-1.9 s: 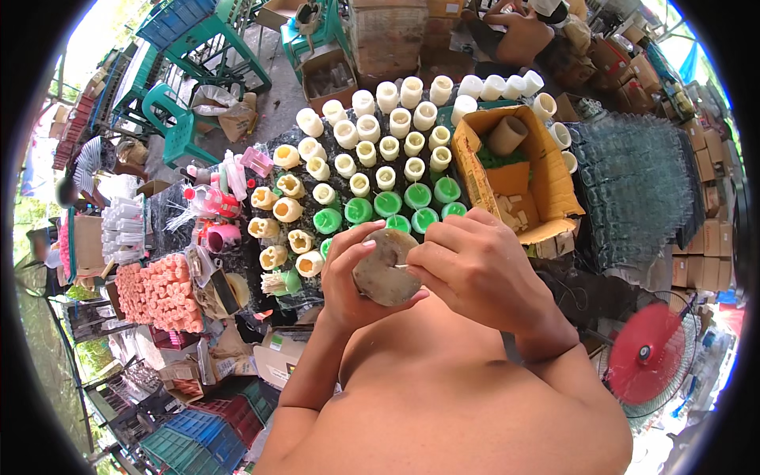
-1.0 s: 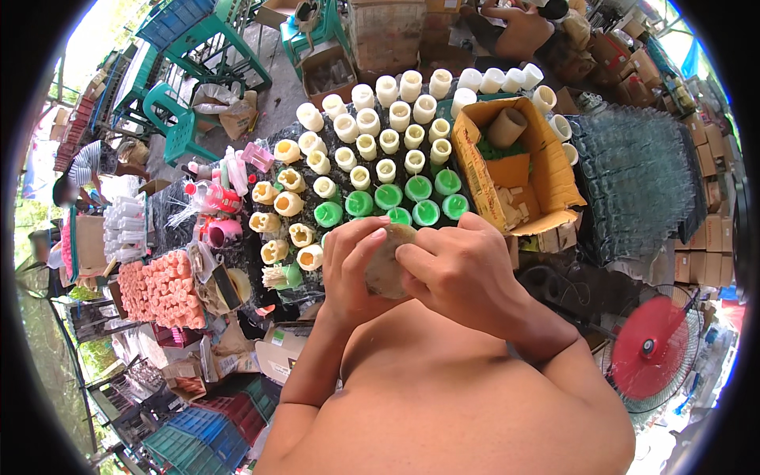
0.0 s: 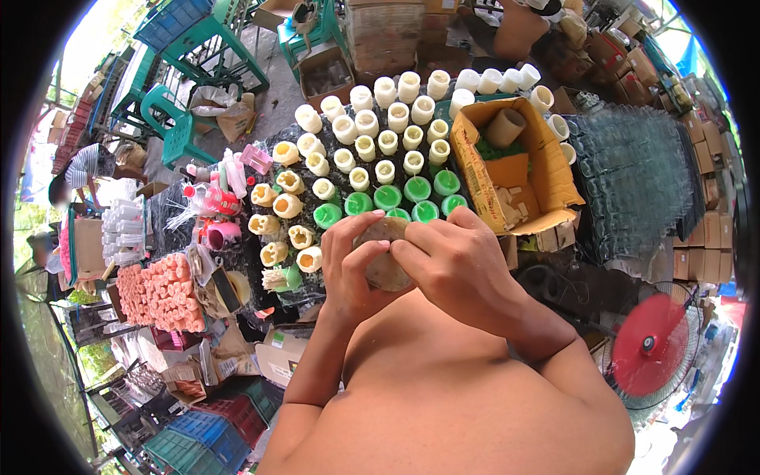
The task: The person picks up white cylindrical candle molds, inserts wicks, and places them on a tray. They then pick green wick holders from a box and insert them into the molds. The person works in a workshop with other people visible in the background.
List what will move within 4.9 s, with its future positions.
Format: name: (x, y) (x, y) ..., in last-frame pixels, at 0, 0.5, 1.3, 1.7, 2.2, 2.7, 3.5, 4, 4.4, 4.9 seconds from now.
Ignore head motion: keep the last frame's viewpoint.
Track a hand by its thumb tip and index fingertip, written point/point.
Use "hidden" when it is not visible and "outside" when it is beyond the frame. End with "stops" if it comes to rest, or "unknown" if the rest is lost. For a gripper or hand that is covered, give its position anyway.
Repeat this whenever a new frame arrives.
cream cylindrical candle mold: (385, 253) (360, 225) (342, 234) (317, 244) (308, 231) (302, 236) (306, 273) (324, 243) (318, 235) (329, 231)
left hand: (420, 269)/(384, 238) (304, 203)/(350, 187) (303, 235)/(334, 216) (269, 253)/(298, 228) (261, 244)/(289, 212) (256, 261)/(281, 230) (276, 283)/(280, 263) (284, 248)/(310, 226) (280, 241)/(299, 223) (292, 234)/(312, 219)
right hand: (416, 263)/(418, 261) (436, 222)/(436, 206) (359, 234)/(365, 230) (331, 252)/(332, 243) (303, 247)/(294, 226) (325, 237)/(322, 223) (324, 280)/(301, 277) (343, 256)/(320, 248) (344, 251)/(343, 243) (355, 253)/(361, 245)

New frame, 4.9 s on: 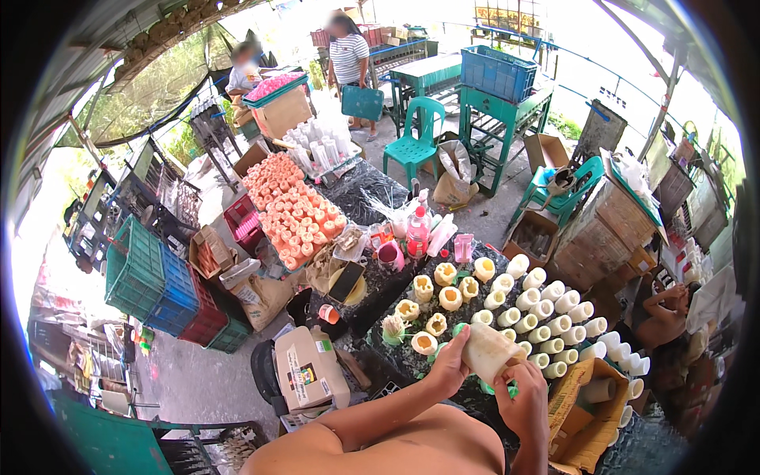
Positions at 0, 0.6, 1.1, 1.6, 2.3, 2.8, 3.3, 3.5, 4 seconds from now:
cream cylindrical candle mold: (490, 354) (498, 363) (513, 364) (516, 364) (526, 373) (519, 372) (517, 382) stops
left hand: (463, 327)/(476, 332) (475, 334)/(487, 342) (492, 345)/(495, 348) (500, 351)/(495, 353) (514, 359)/(509, 359) (502, 351)/(504, 349) (500, 358)/(504, 363) (503, 361)/(505, 365) (498, 356)/(500, 364)
right hand: (498, 382)/(506, 382) (506, 386)/(512, 383) (515, 380)/(511, 361) (524, 378)/(517, 362) (527, 382)/(527, 366) (513, 384)/(519, 364) (514, 396)/(518, 375) stops

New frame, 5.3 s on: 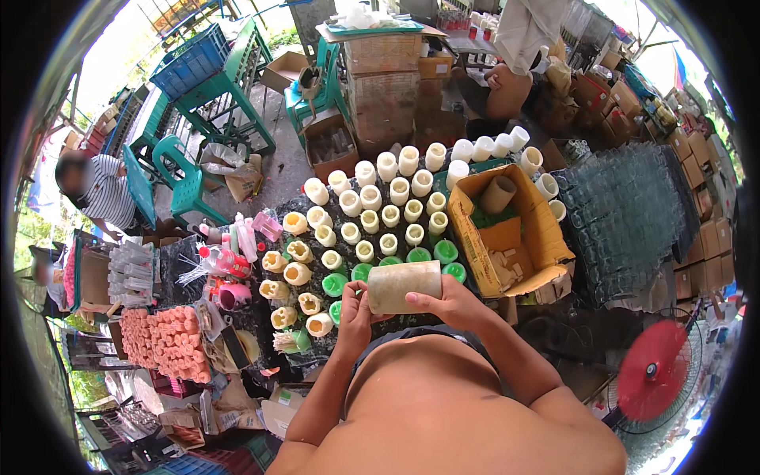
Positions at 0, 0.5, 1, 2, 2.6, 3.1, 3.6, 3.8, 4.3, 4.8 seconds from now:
cream cylindrical candle mold: (404, 287) (404, 279) (402, 269) (402, 262) (410, 277) (413, 279) (405, 278) (404, 279) (402, 280) (471, 278)
thin white candle wick: hidden hidden hidden hidden hidden (427, 290) (439, 285) (437, 284) (417, 291) (496, 293)
left hand: (366, 291)/(371, 287) (388, 304)/(377, 287) (368, 275)/(368, 275) (390, 270)/(393, 249) (390, 257)/(410, 252) (396, 259)/(424, 259) (392, 255)/(423, 254) (392, 255)/(423, 256) (389, 258)/(415, 258) (466, 255)/(494, 266)
right hand: (408, 299)/(400, 285) (412, 285)/(403, 274) (389, 310)/(383, 275) (395, 305)/(399, 268) (442, 300)/(441, 298) (471, 287)/(476, 282) (451, 301)/(463, 296) (450, 300)/(460, 299) (467, 287)/(477, 286) (470, 316)/(529, 264)

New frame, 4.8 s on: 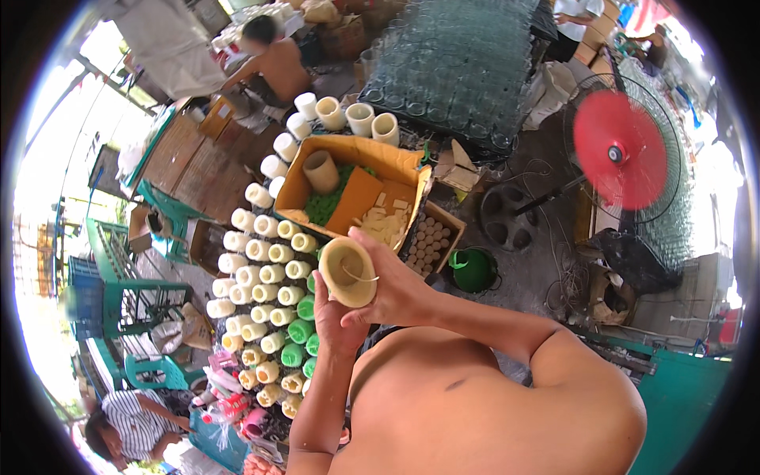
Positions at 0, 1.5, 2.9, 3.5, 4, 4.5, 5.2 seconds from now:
cream cylindrical candle mold: (348, 272) (405, 135) stops
left hand: (310, 273)/(344, 254) (278, 323)/(285, 313) (292, 341)/(299, 331) (296, 355)/(302, 345) (287, 384)/(290, 376) (331, 383)/(332, 381) (415, 428)/(422, 421)
right hand: (348, 324)/(355, 232) (427, 159)/(433, 146) (491, 147)/(482, 145) (443, 299)/(443, 297) (427, 283)/(422, 283) (432, 290)/(429, 286) (456, 314)/(454, 315)

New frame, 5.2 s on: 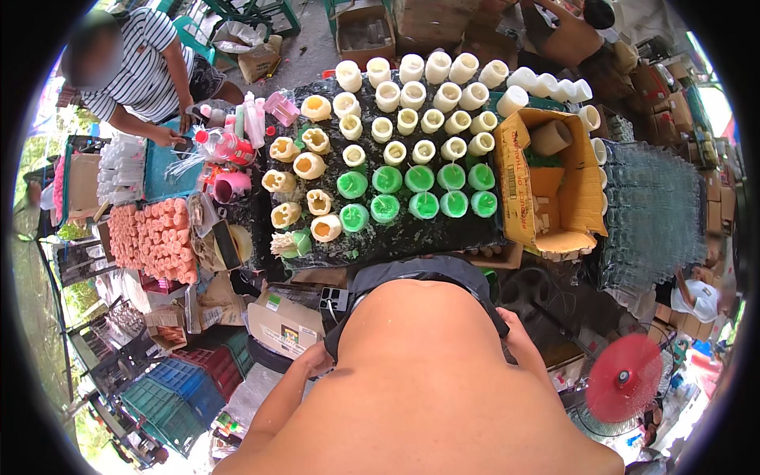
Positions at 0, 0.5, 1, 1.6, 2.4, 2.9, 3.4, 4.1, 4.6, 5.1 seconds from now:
grayish-white cylindrical candle mold: (550, 138) (550, 138) (550, 138) (550, 138) (550, 138) (550, 138) (547, 138) (438, 215) (412, 238) (411, 243)
left hand: (338, 338)/(346, 339) (339, 340)/(347, 340) (337, 336)/(345, 336) (377, 283)/(376, 280) (382, 285)/(382, 290) (411, 281)/(398, 288) (418, 261)/(408, 253) (299, 265)/(291, 265) (306, 240)/(297, 234) (279, 228)/(282, 221)
right hand: (487, 320)/(483, 317) (487, 345)/(484, 349) (501, 314)/(498, 326) (447, 281)/(446, 273) (448, 285)/(448, 280) (448, 265)/(448, 265) (551, 145)/(557, 139) (458, 223)/(462, 210) (440, 240)/(430, 231) (432, 226)/(426, 218)

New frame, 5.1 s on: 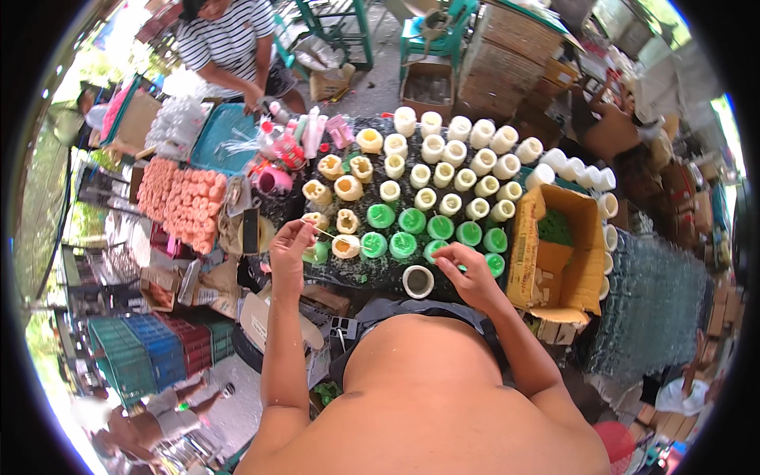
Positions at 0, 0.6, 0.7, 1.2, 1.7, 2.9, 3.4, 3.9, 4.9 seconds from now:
grayish-white cylindrical candle mold: (417, 281) (417, 281) (417, 281) (415, 287) (426, 269) (402, 246) (402, 238) (406, 240) (407, 225)
thin white candle wick: (322, 232) (451, 266) (453, 271) (448, 278) (436, 237) (395, 249) (389, 240) (394, 243) (418, 241)
left hand: (309, 225)/(313, 221) (407, 258)/(393, 260) (406, 259)/(387, 270) (412, 280)/(409, 279) (407, 295)/(394, 255) (382, 229)/(374, 215) (378, 222)/(370, 206) (379, 218)/(381, 208) (425, 246)/(386, 205)
right hand: (439, 263)/(436, 256) (463, 278)/(460, 279) (465, 285)/(463, 288) (460, 292)/(461, 292) (443, 261)/(435, 266) (434, 275)/(435, 272) (425, 267)/(428, 269) (429, 271)/(431, 266) (428, 244)/(436, 241)

